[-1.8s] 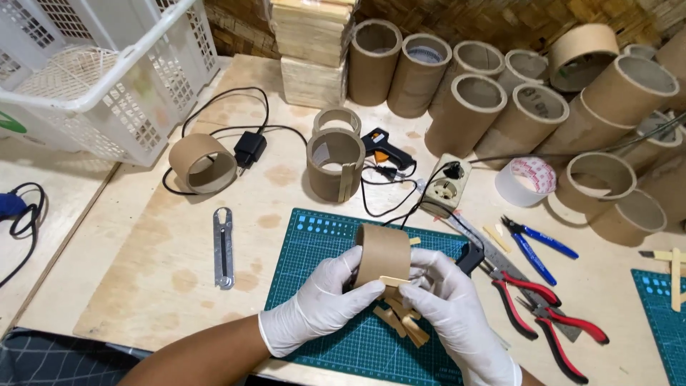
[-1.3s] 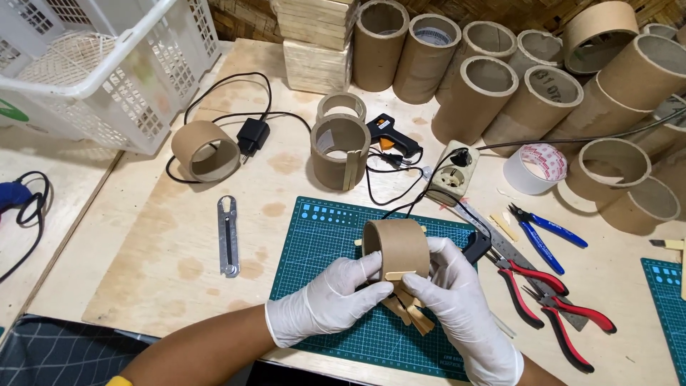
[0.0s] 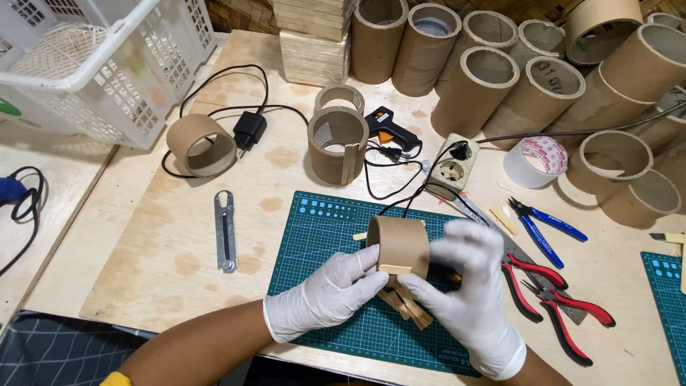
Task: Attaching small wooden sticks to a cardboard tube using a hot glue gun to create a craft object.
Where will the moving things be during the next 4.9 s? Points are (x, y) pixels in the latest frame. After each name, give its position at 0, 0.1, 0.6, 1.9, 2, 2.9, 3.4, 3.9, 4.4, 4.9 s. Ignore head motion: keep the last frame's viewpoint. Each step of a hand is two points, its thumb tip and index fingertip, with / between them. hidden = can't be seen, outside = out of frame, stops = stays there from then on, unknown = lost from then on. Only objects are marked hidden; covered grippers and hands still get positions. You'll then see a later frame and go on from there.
short cardboard tube ring: (398, 248) (397, 247) (396, 248) (397, 247) (398, 247) (399, 247) (396, 246) (310, 215) stops
left hand: (384, 277)/(402, 247) (383, 275)/(403, 250) (386, 277)/(402, 251) (383, 273)/(403, 247) (384, 272)/(403, 247) (384, 277)/(400, 251) (382, 275)/(398, 247) (294, 252)/(325, 224) (387, 272)/(391, 263) (382, 271)/(386, 262)
right hand: (403, 279)/(430, 247) (403, 278)/(413, 263) (403, 276)/(405, 258) (409, 273)/(409, 256) (410, 274)/(409, 257) (409, 276)/(408, 260) (406, 273)/(407, 262) (435, 249)/(425, 244) (411, 274)/(405, 280) (407, 274)/(406, 275)

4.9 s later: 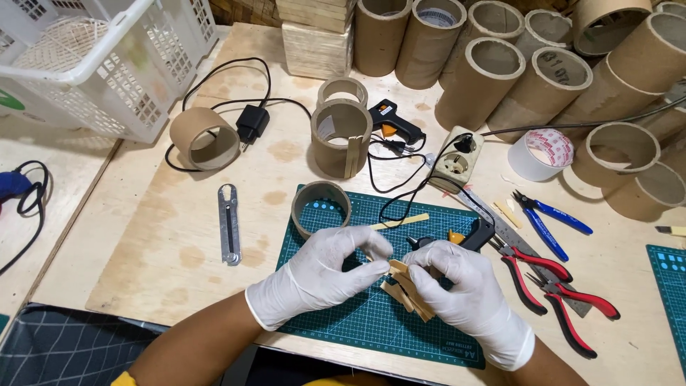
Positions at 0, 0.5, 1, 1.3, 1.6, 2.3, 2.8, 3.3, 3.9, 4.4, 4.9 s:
small tan wooden stick: (400, 266) (400, 281) (375, 233) (371, 226) (370, 222) (375, 227) stops
black hot glue gun with glue stick: (450, 244) (450, 244) (446, 260) (449, 261) (459, 253) (437, 271) (434, 265) (429, 262) (430, 260) stops
left hand: (386, 263)/(390, 254) (387, 272)/(384, 274) (360, 229)/(363, 230) (355, 218)/(359, 220) (353, 217)/(354, 225) (358, 223)/(357, 233) stops
right hand: (411, 267)/(410, 267) (434, 298)/(434, 286) (479, 256)/(445, 232) (476, 253)/(446, 236) (467, 270)/(460, 232) (433, 293)/(430, 275) (452, 270)/(438, 259) (428, 289)/(417, 268) (429, 290)/(420, 264) (444, 287)/(433, 257) (446, 284)/(436, 255)

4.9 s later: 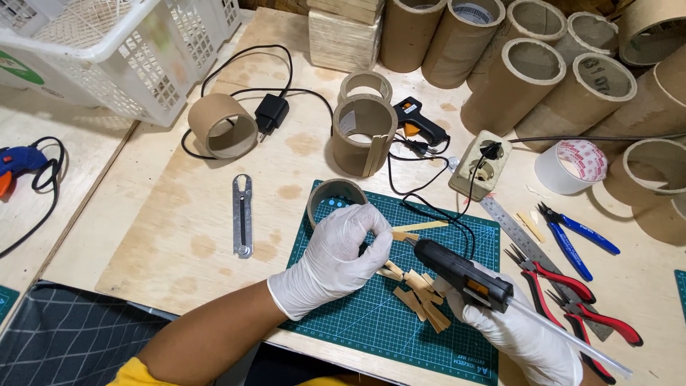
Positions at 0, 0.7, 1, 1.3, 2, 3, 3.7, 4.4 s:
small tan wooden stick: (404, 236) (404, 237) (403, 237) (401, 239) (402, 239) (420, 278) (417, 288) (401, 237)
black hot glue gun with glue stick: (463, 274) (465, 275) (466, 276) (465, 277) (470, 276) (492, 264) (491, 265) (495, 269)
left hand: (386, 230)/(384, 240) (387, 230)/(383, 239) (385, 232)/(382, 239) (384, 233)/(381, 240) (384, 232)/(380, 240) (402, 289)/(406, 270) (394, 296)/(398, 276) (384, 229)/(383, 237)
right hand: (464, 296)/(455, 265) (451, 303)/(446, 269) (492, 279)/(464, 267) (488, 279)/(463, 264) (473, 310)/(451, 280) (510, 286)/(459, 245) (511, 287)/(455, 243) (477, 295)/(460, 262)

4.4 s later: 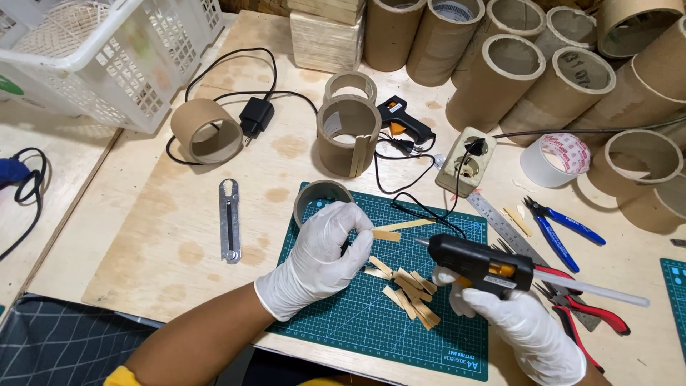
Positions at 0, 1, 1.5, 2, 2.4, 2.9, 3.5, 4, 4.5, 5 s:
black hot glue gun with glue stick: (481, 264) (467, 253) (460, 267) (450, 274) stops
left hand: (367, 229)/(367, 237) (369, 233)/(367, 244) (373, 235)/(373, 237) (373, 240)/(372, 242) stops
right hand: (463, 290)/(447, 259) (453, 273)/(436, 252) (441, 285)/(428, 249) (426, 284)/(419, 255) (427, 283)/(422, 257) (427, 283)/(423, 256) (426, 283)/(422, 255) (425, 283)/(422, 254) (427, 284)/(426, 259) (429, 282)/(428, 257)

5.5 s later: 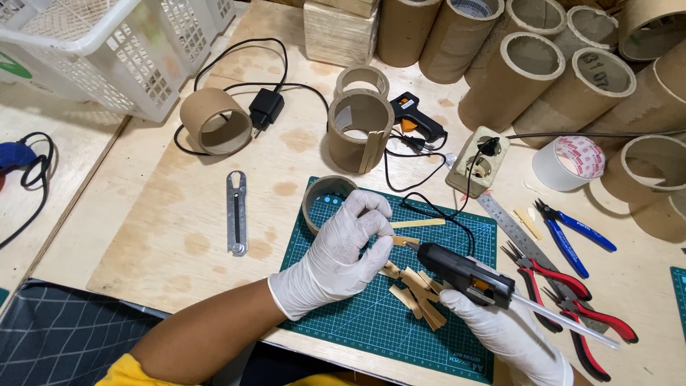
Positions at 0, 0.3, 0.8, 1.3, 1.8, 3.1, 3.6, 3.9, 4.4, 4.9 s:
small tan wooden stick: (405, 240) (402, 240) (392, 226) (405, 253) (407, 254) (404, 254) (365, 288) (355, 292) (373, 300) (393, 307)
black hot glue gun with glue stick: (466, 274) (472, 272) (442, 266) (448, 293) stops
left hand: (386, 237)/(387, 237) (383, 234)/(384, 236) (372, 223)/(374, 230) (381, 248)/(384, 249) (383, 249)/(386, 250) (383, 246)/(383, 255) (351, 274)/(346, 290) (350, 273)/(331, 284) (442, 381)/(454, 369) outside/(422, 382)
right hand: (433, 286)/(427, 251) (442, 289)/(437, 256) (468, 295)/(454, 251) (468, 297)/(458, 271) (478, 270)/(470, 260) (457, 271)/(458, 239) (481, 269)/(463, 261) (487, 282)/(468, 272) (531, 290)/(495, 246) (589, 380)/(522, 272)

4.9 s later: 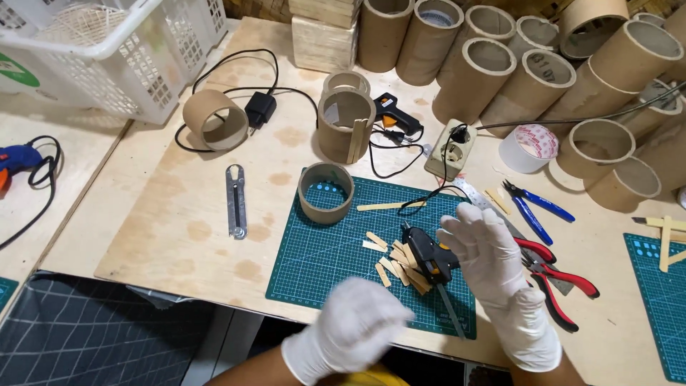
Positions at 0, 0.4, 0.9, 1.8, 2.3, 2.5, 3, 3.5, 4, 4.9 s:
left hand: (403, 318)/(408, 313) (362, 257)/(369, 246) (490, 348)/(488, 319) (439, 279)/(459, 257) (447, 333)/(455, 316) (431, 363)/(430, 353) (404, 288)/(419, 288) outside/(480, 384) (465, 348)/(472, 341) (372, 271)/(375, 268)
right hand: (538, 289)/(484, 216) (526, 272)/(475, 236) (534, 356)/(500, 257) (542, 301)/(463, 259) (531, 309)/(440, 269) (517, 317)/(411, 295) (578, 321)/(531, 265) (558, 314)/(568, 249) (586, 374)/(563, 278) (444, 315)/(437, 307)

